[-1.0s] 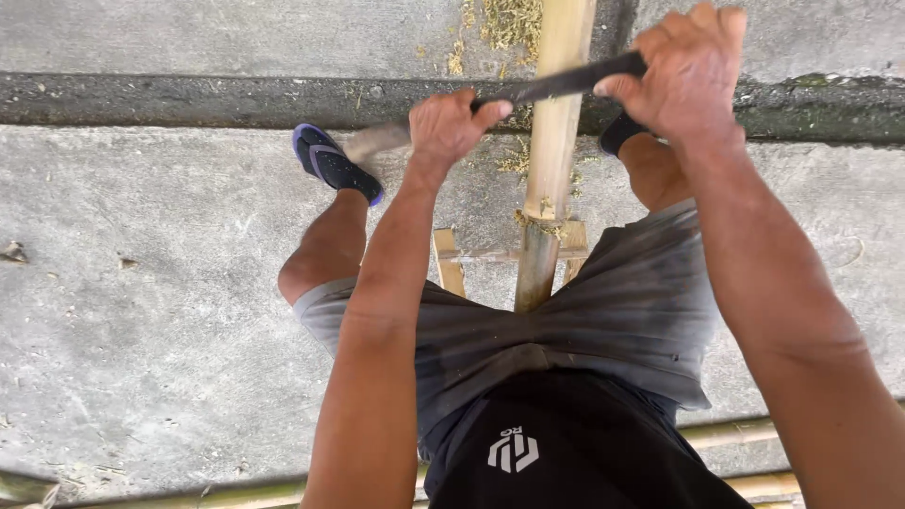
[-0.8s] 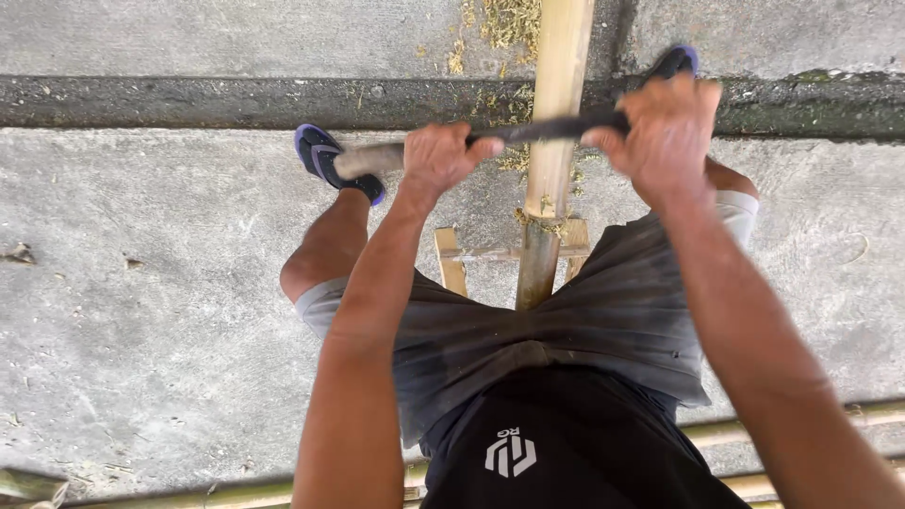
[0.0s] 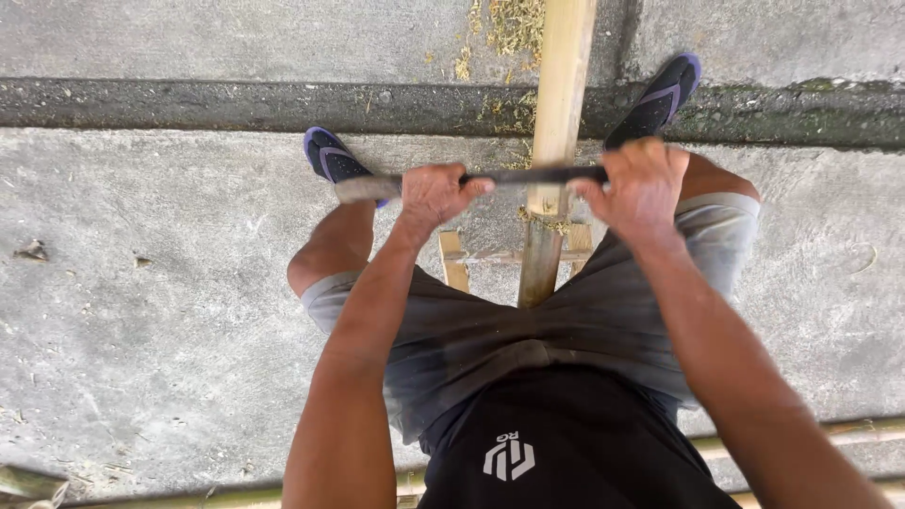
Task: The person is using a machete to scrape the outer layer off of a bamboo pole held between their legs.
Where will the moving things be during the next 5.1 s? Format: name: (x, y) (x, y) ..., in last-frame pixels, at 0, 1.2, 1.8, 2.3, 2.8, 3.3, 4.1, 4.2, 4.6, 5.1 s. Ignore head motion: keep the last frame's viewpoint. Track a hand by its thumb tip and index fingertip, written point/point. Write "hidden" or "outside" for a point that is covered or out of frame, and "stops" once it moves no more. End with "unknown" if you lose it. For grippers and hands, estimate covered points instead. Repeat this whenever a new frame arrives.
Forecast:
machete with wooden handle: (506, 177) (501, 191) (510, 104) (516, 179) (519, 161) (518, 143) (512, 154) (509, 190) (523, 177) (517, 153)
left hand: (493, 184)/(457, 187) (492, 195)/(453, 200) (501, 124)/(459, 127) (504, 191)/(467, 197) (503, 178)/(469, 182) (502, 166)/(465, 171) (497, 177)/(457, 186) (496, 194)/(457, 199) (494, 188)/(456, 191) (502, 170)/(460, 179)
right hand: (567, 181)/(606, 163) (565, 189)/(600, 170) (584, 118)/(623, 95) (584, 188)/(627, 175) (580, 170)/(623, 152) (578, 159)/(622, 137) (584, 170)/(616, 150) (576, 186)/(613, 174) (623, 126)/(657, 78) (797, 132)/(769, 117)

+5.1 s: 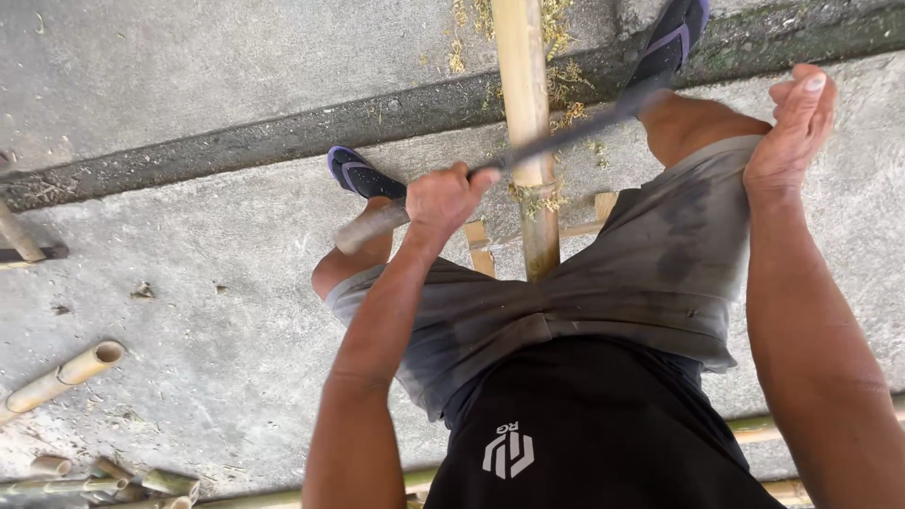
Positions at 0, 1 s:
machete with wooden handle: (512, 158) (528, 181)
left hand: (497, 179)/(461, 192) (509, 199)/(480, 208)
right hand: (822, 83)/(795, 67) (778, 69)/(761, 57)

